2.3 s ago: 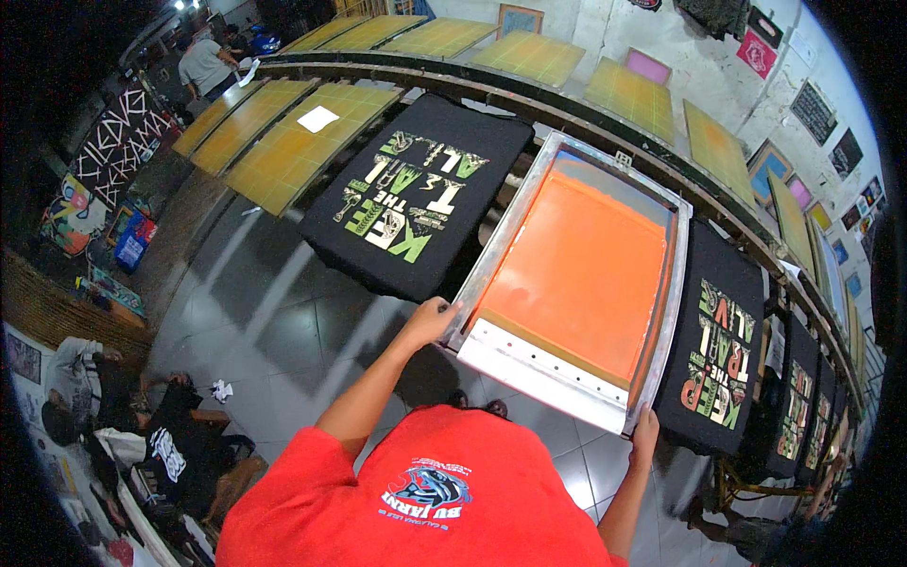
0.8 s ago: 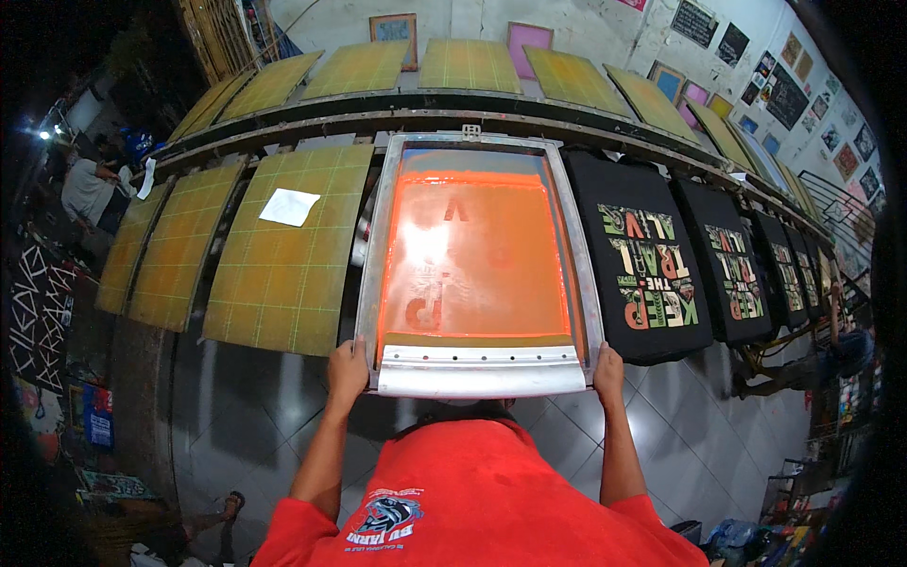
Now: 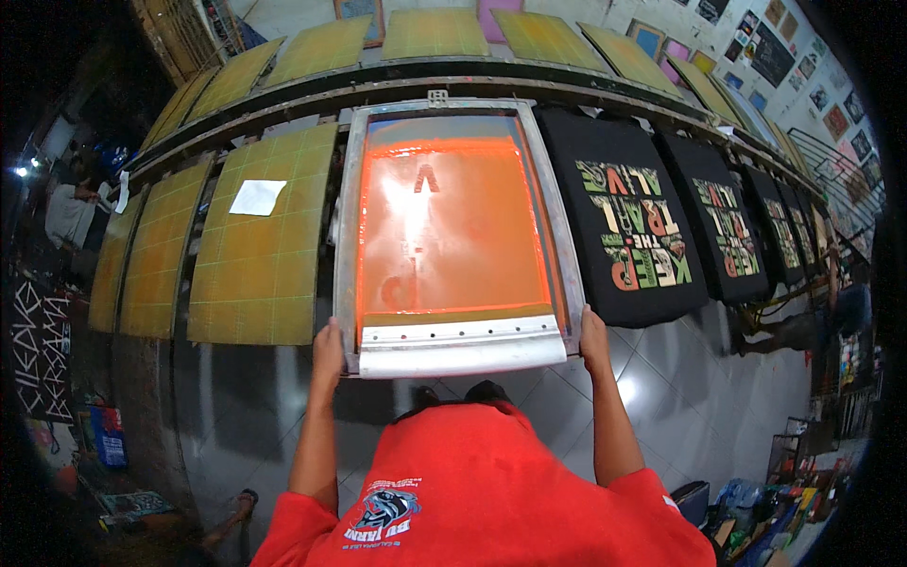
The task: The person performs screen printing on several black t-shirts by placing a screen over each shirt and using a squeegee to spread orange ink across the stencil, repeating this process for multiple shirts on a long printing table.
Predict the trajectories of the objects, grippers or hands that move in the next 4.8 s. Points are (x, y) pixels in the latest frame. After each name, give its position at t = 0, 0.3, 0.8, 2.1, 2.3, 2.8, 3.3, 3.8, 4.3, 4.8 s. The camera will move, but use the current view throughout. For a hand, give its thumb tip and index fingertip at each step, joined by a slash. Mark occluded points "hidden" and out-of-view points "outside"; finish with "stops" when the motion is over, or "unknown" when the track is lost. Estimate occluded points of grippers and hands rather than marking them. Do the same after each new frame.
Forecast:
squeegee with aluminium handle: (461, 344) (450, 348) (458, 349) (449, 182) (447, 129) (453, 230) (456, 288) (455, 327) (446, 167) (457, 313)
left hand: (331, 320)/(341, 329) (315, 335)/(324, 331) (326, 334)/(333, 333) (368, 196)/(371, 180) (381, 145)/(384, 130) (364, 246)/(373, 226) (369, 305)/(372, 289) (366, 340)/(374, 324) (371, 178)/(378, 166) (366, 325)/(367, 303)
right hand: (586, 307)/(574, 317) (578, 322)/(567, 322) (566, 340)/(576, 322) (530, 188)/(534, 177) (516, 140)/(516, 130) (533, 235)/(528, 218) (542, 288)/(541, 278) (539, 328)/(534, 309) (513, 172)/(511, 158) (553, 311)/(546, 292)

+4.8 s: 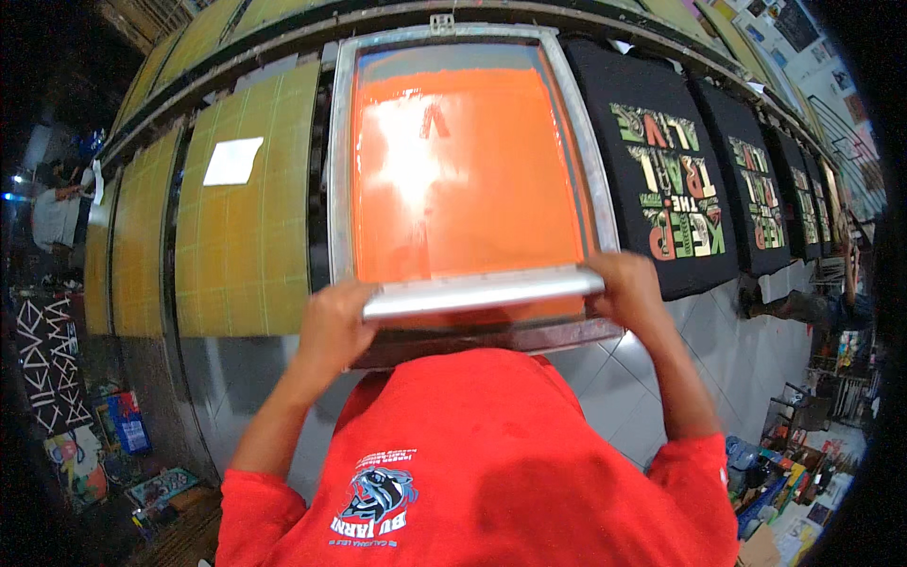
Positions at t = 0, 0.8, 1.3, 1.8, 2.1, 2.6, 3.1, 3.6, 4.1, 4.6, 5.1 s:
aluminium printing screen with orange ink: (468, 184) (468, 184) (468, 184) (468, 184) (468, 184) (468, 184) (468, 184) (468, 184) (470, 181) (461, 180) (334, 185)
squeegee with aluminium handle: (482, 295) (461, 176) (455, 93) (477, 346) (475, 301) (457, 115) (458, 95) (484, 326) (483, 330) (481, 324) (333, 340)
left hand: (373, 313)/(372, 287) (363, 190)/(374, 179) (363, 114)/(362, 99) (376, 364)/(383, 344) (374, 317)/(381, 300) (368, 134)/(373, 116) (363, 115)/(358, 101) (391, 349)/(395, 328) (369, 340)/(337, 318) (333, 305)/(336, 319) (216, 318)/(230, 323)
right hand: (591, 290)/(585, 267) (552, 182)/(550, 157) (547, 106)/(551, 88) (578, 348)/(574, 325) (573, 299)/(566, 277) (538, 116)/(537, 104) (552, 108)/(559, 94) (578, 325)/(577, 309) (590, 322)/(614, 294) (623, 280)/(611, 288) (490, 297)/(487, 299)

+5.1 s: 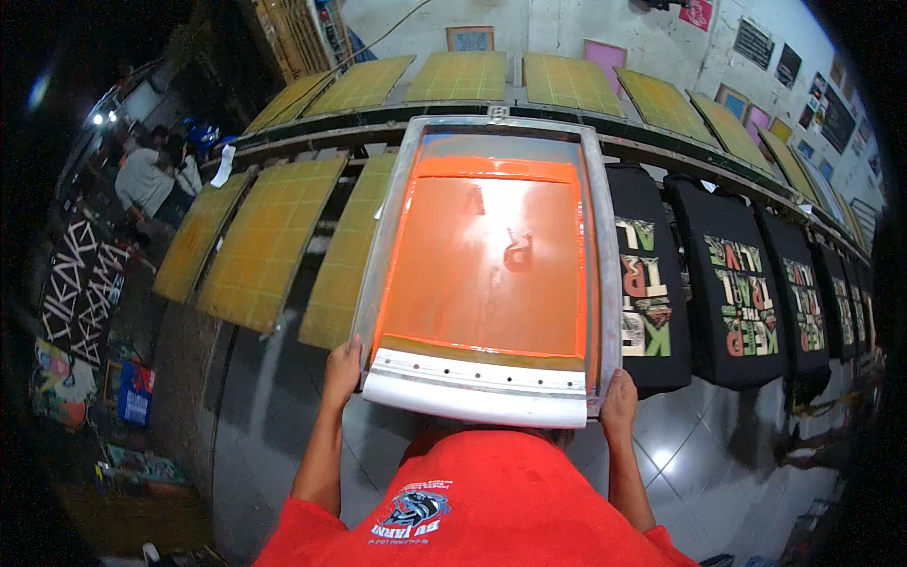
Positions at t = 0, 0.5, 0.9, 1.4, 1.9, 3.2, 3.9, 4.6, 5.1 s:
aluminium printing screen with orange ink: (490, 264) (386, 242) (379, 240) (379, 243) (381, 243) (377, 246) (377, 247) (518, 291) outside
squeegee with aluminium handle: (476, 388) (355, 345) (349, 329) (352, 327) (349, 324) (339, 330) (342, 330) (387, 389) outside
left hand: (354, 335)/(357, 349) (273, 305)/(280, 318) (272, 297)/(284, 311) (282, 294)/(288, 304) (285, 292)/(289, 300) (276, 293)/(285, 307) (284, 283)/(293, 295) (343, 271)/(347, 286) (596, 514)/(579, 490)
right hand: (618, 371)/(608, 377) (472, 333)/(473, 342) (439, 310)/(447, 323) (433, 312)/(443, 324) (428, 313)/(442, 321) (417, 319)/(451, 296) (420, 295)/(435, 307) (511, 486)/(523, 476) outside

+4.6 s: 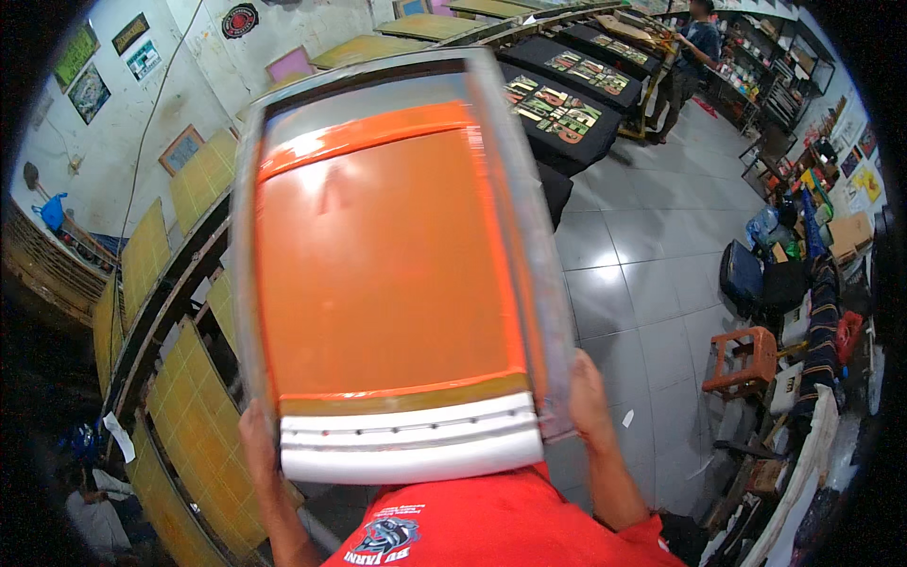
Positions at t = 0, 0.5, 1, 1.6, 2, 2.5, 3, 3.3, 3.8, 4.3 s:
aluminium printing screen with orange ink: (394, 262) (740, 285) (779, 229) (788, 172) (766, 143) (765, 127) (749, 104) (745, 95) (730, 82) (703, 63)
squeegee with aluminium handle: (408, 434) (670, 402) (736, 303) (760, 210) (751, 178) (752, 152) (744, 128) (741, 117) (731, 102) (709, 82)
left hand: (255, 400)/(272, 411) (639, 296)/(606, 309) (720, 215)/(697, 222) (738, 155)/(725, 162) (722, 136)/(714, 142) (733, 121)/(725, 127) (723, 103)/(718, 109) (720, 96)/(718, 102) (713, 84)/(711, 88) (691, 68)/(690, 72)
right hand: (576, 360)/(568, 352) (766, 442)/(748, 438) (797, 377)/(781, 390) (809, 271)/(799, 281) (795, 216)/(789, 224) (790, 185)/(785, 190) (776, 148)/(772, 153) (771, 135)/(768, 138) (755, 114)/(752, 118) (727, 88)/(725, 92)

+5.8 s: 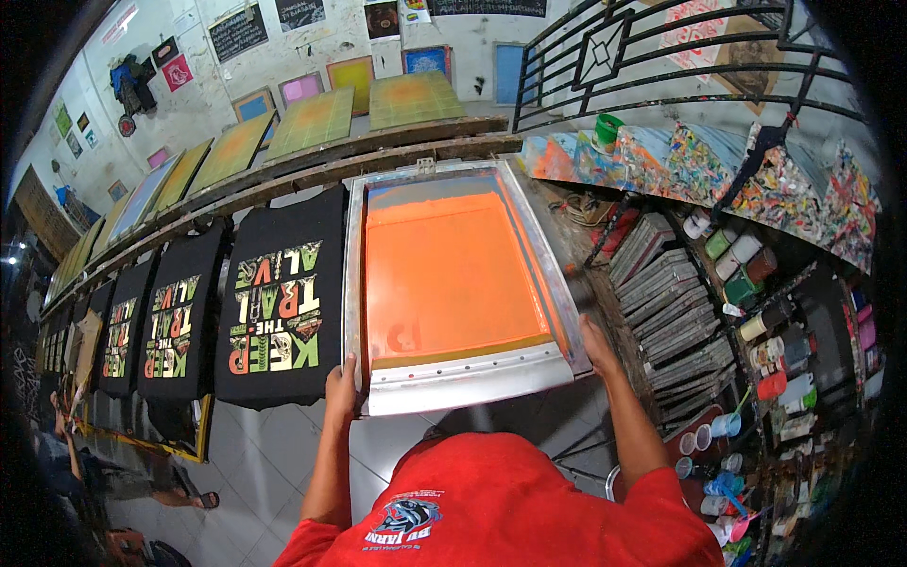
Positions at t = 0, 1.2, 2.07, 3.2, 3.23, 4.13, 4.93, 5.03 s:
squeegee with aluminium handle: (466, 378) (475, 376) (477, 371) (454, 242) (451, 227) (484, 377) (473, 351) (467, 327)
left hand: (349, 354)/(356, 377) (362, 354)/(362, 368) (365, 382)/(367, 378) (382, 262)/(385, 246) (382, 247)/(384, 231) (412, 405)/(414, 381) (405, 373)/(406, 358) (403, 348)/(403, 335)
right hand: (582, 316)/(570, 320) (580, 309)/(572, 318) (568, 366)/(556, 343) (525, 237)/(526, 231) (518, 223)/(519, 218) (572, 365)/(556, 349) (558, 339)/(543, 327) (550, 314)/(535, 304)

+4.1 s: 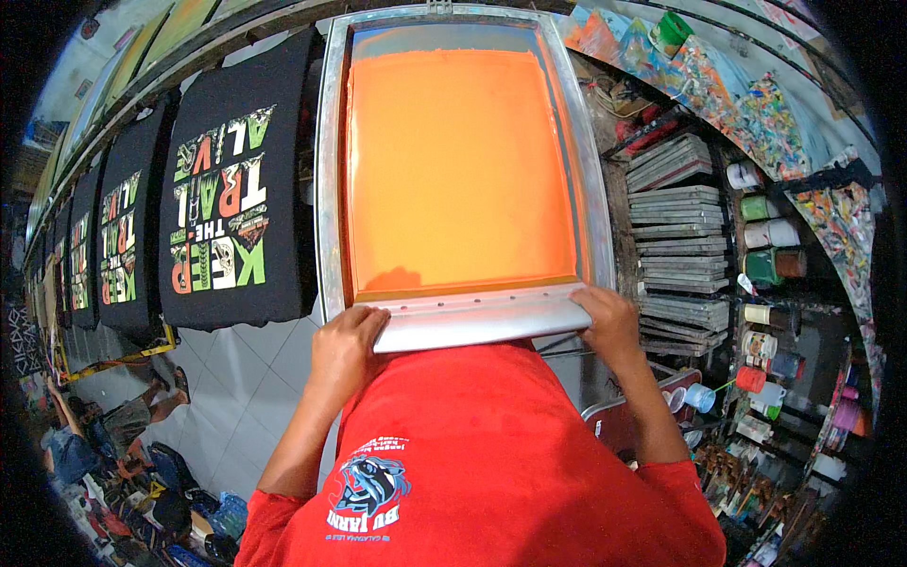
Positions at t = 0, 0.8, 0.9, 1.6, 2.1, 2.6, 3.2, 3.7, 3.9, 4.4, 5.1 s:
squeegee with aluminium handle: (476, 316) (467, 277) (463, 241) (459, 100) (472, 332) (461, 190) (453, 28) (480, 250) (480, 310) stops
left hand: (380, 344)/(383, 314) (373, 296)/(375, 277) (372, 261)/(373, 244) (357, 124)/(357, 106) (378, 350)/(381, 326) (368, 210)/(372, 189) (374, 46)/(371, 32) (373, 283)/(371, 247) (397, 348)/(390, 313) (398, 351)/(371, 311) (328, 294)/(325, 304)
right hand: (586, 316)/(574, 294) (578, 279)/(564, 259) (577, 242)/(560, 224) (560, 117)/(563, 103) (581, 334)/(573, 308) (573, 189)/(556, 173) (540, 43)/(543, 31) (603, 250)/(587, 224) (586, 309)/(575, 289) (558, 323)/(579, 290) (620, 263)/(608, 267)

